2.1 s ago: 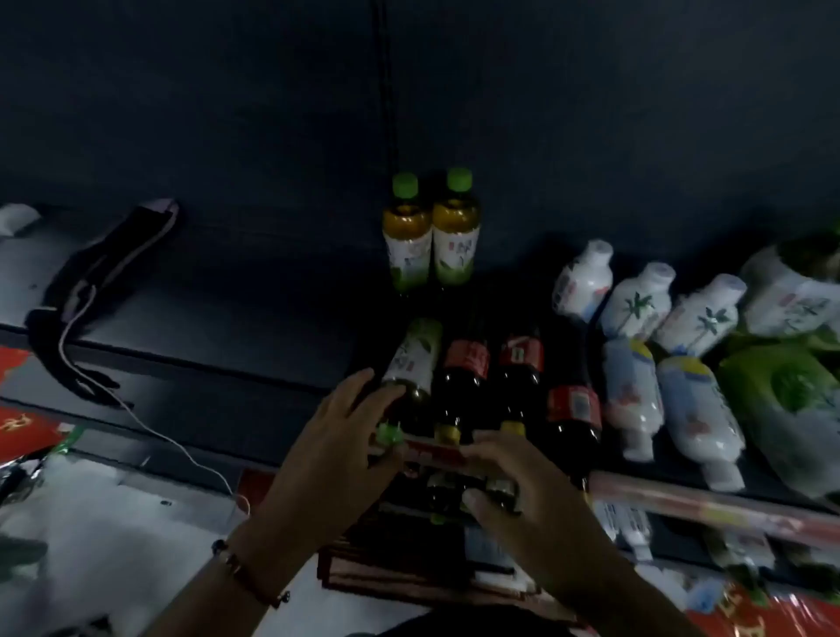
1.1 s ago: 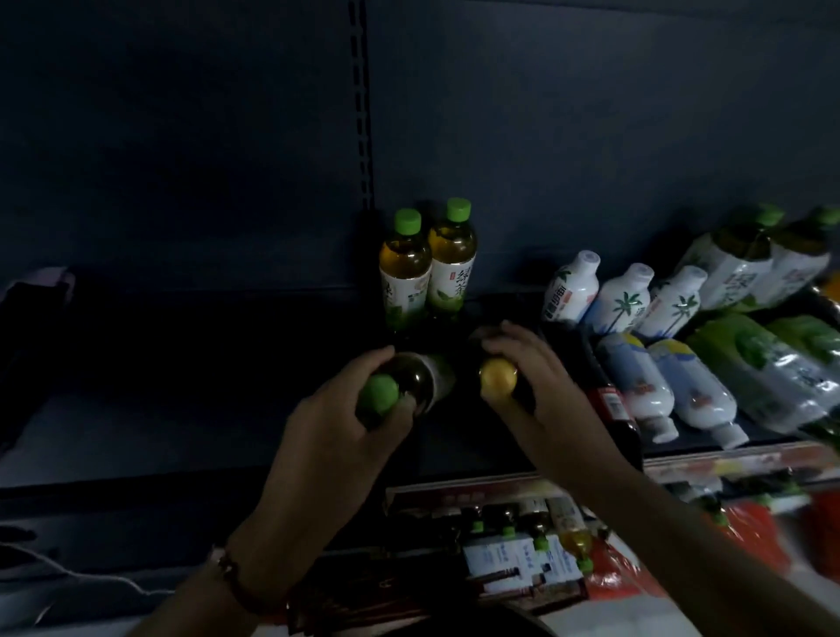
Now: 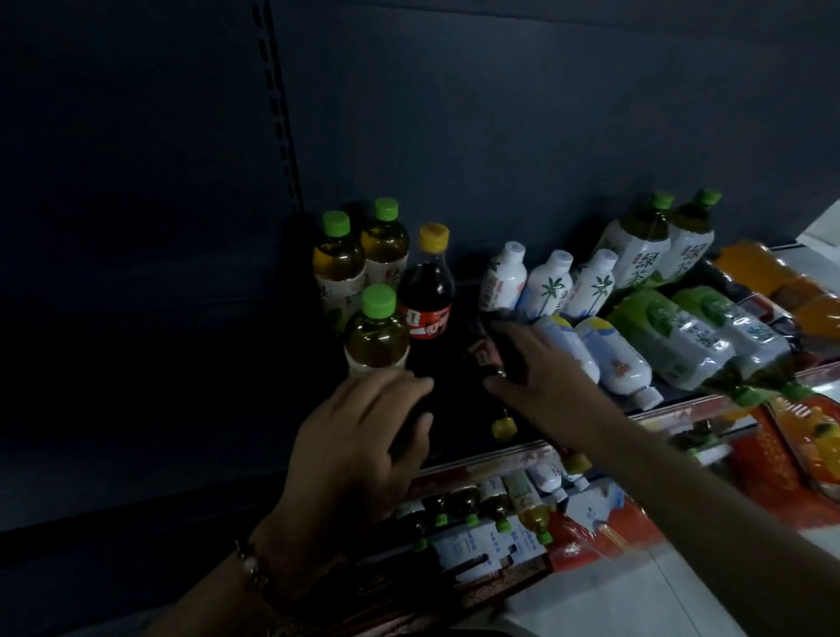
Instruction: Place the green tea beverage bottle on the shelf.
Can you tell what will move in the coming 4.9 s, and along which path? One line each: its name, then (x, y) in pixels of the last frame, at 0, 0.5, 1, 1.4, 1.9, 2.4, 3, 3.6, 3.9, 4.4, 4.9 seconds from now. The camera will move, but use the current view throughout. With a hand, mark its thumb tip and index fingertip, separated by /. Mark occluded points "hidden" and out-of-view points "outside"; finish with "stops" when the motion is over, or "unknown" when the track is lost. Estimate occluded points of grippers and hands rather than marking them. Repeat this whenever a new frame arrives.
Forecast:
small cola bottle with yellow cap: (490, 368) (488, 363) (486, 369) (491, 362) (508, 316) (495, 280) (490, 298) stops
small cola bottle with yellow cap: (537, 380) (534, 372) (602, 349) (563, 290) (544, 286) (544, 288) (537, 283) stops
white coconut drink bottle: (567, 344) (567, 344) (567, 344) (567, 344) (567, 344) (567, 344) (566, 348) (605, 368) (616, 357) (607, 350) (599, 343)
white coconut drink bottle: (617, 360) (617, 360) (617, 360) (617, 360) (617, 360) (617, 360) (614, 347) (660, 354) (639, 350) (645, 344) (645, 344)
left hand: (423, 415)/(422, 377) (508, 432)/(507, 363) (511, 436)/(510, 373) (504, 373)/(482, 349) (525, 268)/(508, 226) (533, 281)/(520, 203) (602, 406)/(597, 339) (624, 397)/(611, 352) (643, 356)/(616, 318) (672, 348)/(682, 307) (726, 408)/(723, 347)
right hand: (485, 378)/(492, 321) (562, 472)/(538, 398) (621, 373)/(613, 331) (568, 256)/(568, 250) (546, 253)/(547, 253) (557, 255)/(543, 242) (642, 413)/(633, 347) (676, 344)/(663, 317) (651, 338)/(639, 314) (682, 348)/(670, 318) (762, 391)/(772, 339)

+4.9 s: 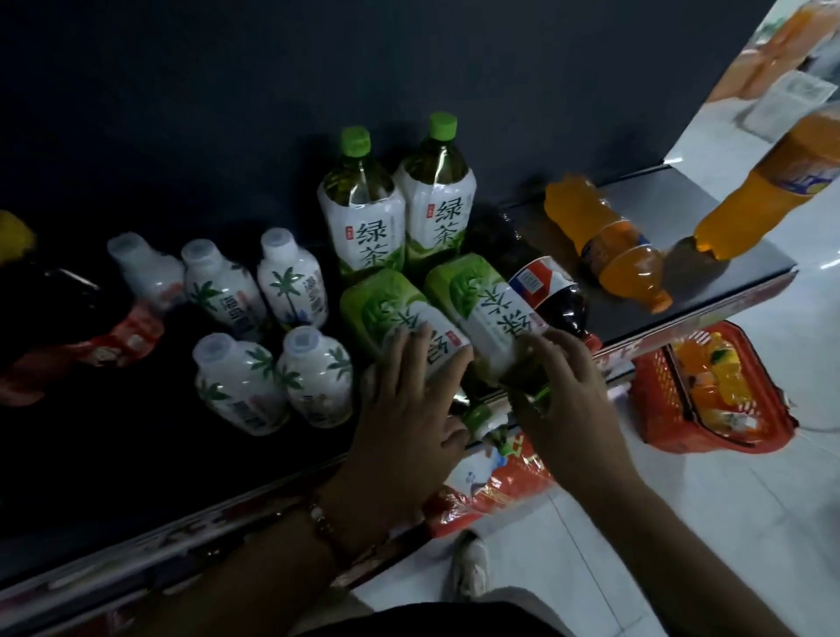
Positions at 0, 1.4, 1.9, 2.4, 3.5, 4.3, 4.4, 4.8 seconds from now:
large green tea bottle: (407, 331) (389, 326) (398, 308) (352, 347) stops
large green tea bottle: (492, 318) (508, 283) (520, 283) (603, 236) stops
large cola bottle with red cap: (538, 282) hidden hidden (529, 292) (573, 232) (559, 243) stops
large orange soda bottle: (608, 244) (608, 244) (608, 244) (602, 249) (598, 190) (555, 197) stops
left hand: (460, 433)/(461, 351) (433, 268)/(374, 241) (484, 273)/(497, 245) (608, 323)/(569, 332) (690, 164)/(662, 142) (691, 203)/(660, 141) (714, 261)/(695, 227) (608, 478)/(618, 495)
right hand: (512, 404)/(526, 333) (492, 245)/(484, 201) (516, 277)/(506, 204) (637, 310)/(654, 243) (700, 101)/(691, 67) (714, 170)/(724, 161) (725, 236)/(735, 243) (703, 451)/(708, 458)

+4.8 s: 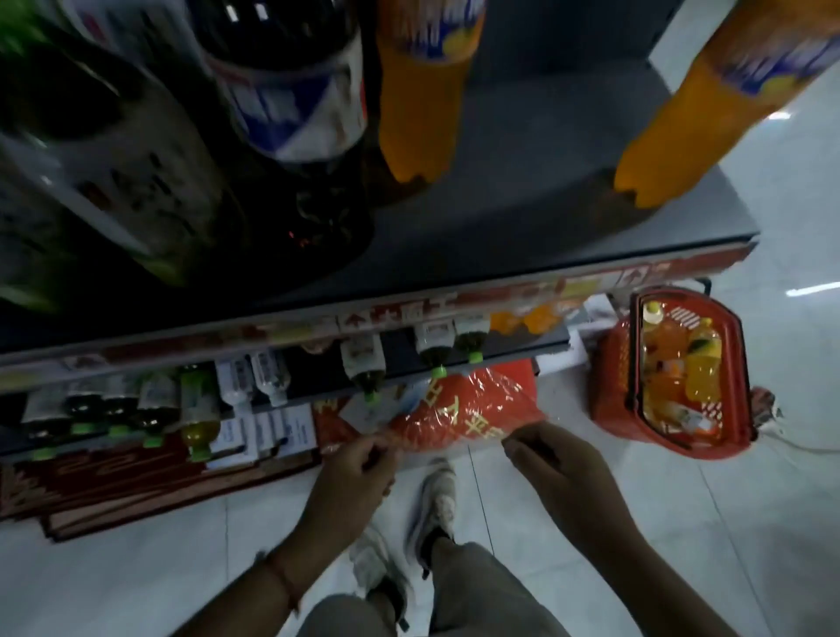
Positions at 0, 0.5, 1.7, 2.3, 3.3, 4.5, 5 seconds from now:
large green tea bottle: (434, 341) (433, 323) (425, 325) (433, 318) stops
large green tea bottle: (472, 332) (468, 313) (474, 309) (467, 303) (467, 303) hidden hidden
large green tea bottle: (364, 361) (364, 361) (364, 361) (364, 361) (334, 366) (314, 363) (314, 363)
white coconut drink bottle: (270, 376) (270, 376) (270, 376) (270, 376) (266, 381) (256, 353) (256, 353)
white coconut drink bottle: (235, 382) (235, 382) (235, 382) (235, 382) (235, 382) (218, 386) (211, 412)
left hand: (397, 453)/(398, 475) (441, 356)/(450, 371) (445, 309)/(422, 316) (335, 390)/(321, 370) (275, 390)/(267, 367) (228, 443)/(196, 395) (221, 422)/(208, 390)
right hand: (508, 449)/(507, 459) (465, 357)/(469, 349) (477, 288)/(493, 275) (393, 394)/(384, 372) (327, 347)/(329, 335) (240, 402)/(210, 382) (222, 413)/(210, 385)

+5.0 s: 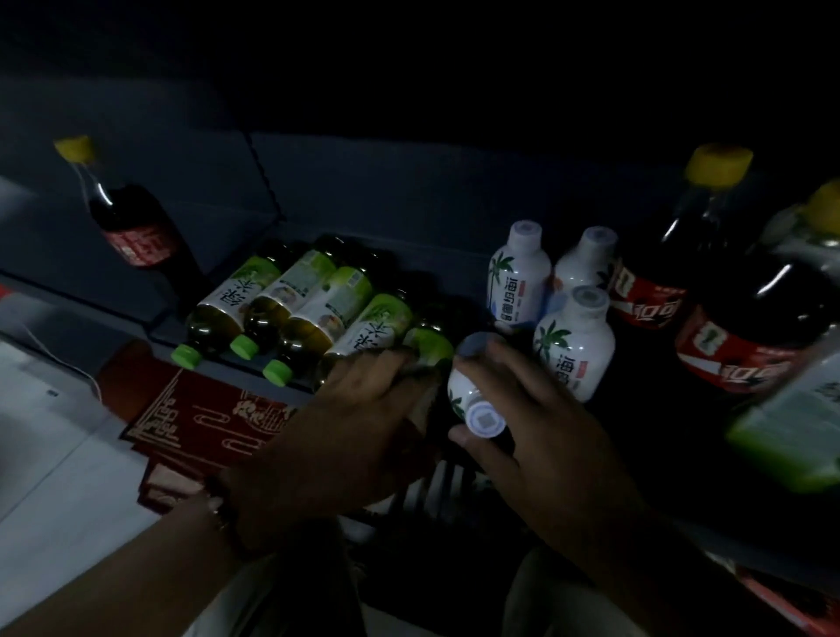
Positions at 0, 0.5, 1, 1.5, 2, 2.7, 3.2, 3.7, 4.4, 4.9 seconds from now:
white coconut drink bottle: (478, 390) (480, 376) (496, 351) (485, 348) (504, 344) stops
small green tea bottle: (423, 368) (408, 399) (420, 285) (454, 274) (466, 265) stops
small green tea bottle: (367, 336) (367, 336) (367, 336) (367, 336) (355, 353) (381, 261) (386, 263) (394, 252) stops
small green tea bottle: (322, 319) (322, 319) (322, 319) (322, 319) (317, 307) (179, 336) (311, 291) (291, 255) stops
small green tea bottle: (286, 296) (286, 296) (286, 296) (286, 296) (286, 296) (286, 296) (278, 297) (270, 299) (219, 301) (260, 265)
small green tea bottle: (230, 305) (230, 305) (230, 305) (230, 305) (230, 305) (230, 305) (230, 305) (221, 298) (139, 312) (191, 263)
left hand: (430, 447)/(433, 378) (398, 428)/(415, 392) (436, 236)/(412, 240) (443, 234)/(454, 216) (315, 401)/(315, 327) (157, 351)/(131, 310) (305, 211)/(299, 164) (221, 376)/(214, 310) (102, 324)/(88, 294) (168, 250)/(146, 197)
right hand: (455, 427)/(460, 357) (440, 397)/(469, 327) (474, 313)/(500, 264) (453, 350)/(473, 277) (327, 417)/(307, 341) (336, 200)/(340, 193) (337, 210)/(343, 193) (235, 381)/(214, 316) (134, 290)/(155, 251) (174, 211)/(213, 197)

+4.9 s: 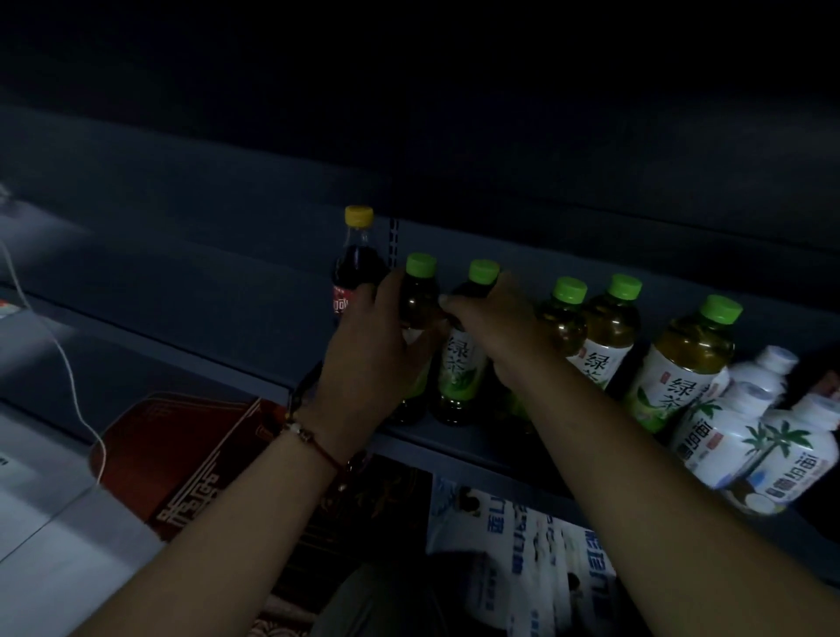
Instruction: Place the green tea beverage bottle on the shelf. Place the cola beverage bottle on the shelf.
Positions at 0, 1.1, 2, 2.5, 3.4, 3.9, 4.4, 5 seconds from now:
small cola bottle with yellow cap: hidden hidden outside outside outside hidden hidden (320, 268)
small cola bottle with yellow cap: hidden hidden outside outside outside hidden hidden (482, 310)
small green tea bottle: (466, 344) hidden hidden outside outside stops
small green tea bottle: (416, 335) hidden hidden outside outside stops

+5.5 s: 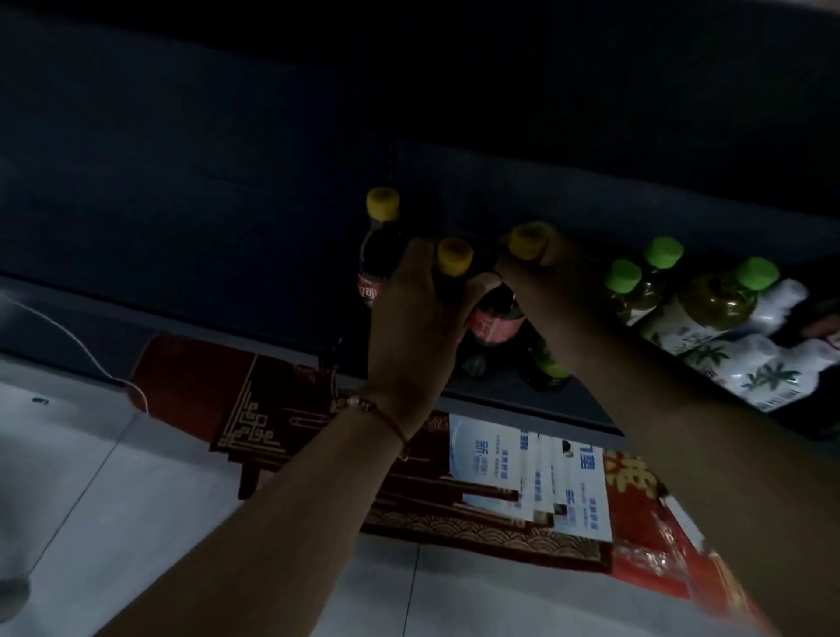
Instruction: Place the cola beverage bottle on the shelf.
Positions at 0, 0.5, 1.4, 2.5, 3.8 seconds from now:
small cola bottle with yellow cap: (449, 292) (461, 287) (474, 316) hidden hidden
small cola bottle with yellow cap: (501, 309) (520, 296) (520, 296) (520, 296) hidden
small green tea bottle: (650, 282) (650, 282) (651, 360) hidden hidden
small green tea bottle: (606, 299) (606, 299) (603, 448) hidden hidden
left hand: (493, 279)/(464, 254) (509, 314)/(499, 239) (634, 454)/(596, 328) unknown
right hand: (490, 248)/(498, 239) (557, 289)/(567, 233) (654, 328)/(662, 319) unknown

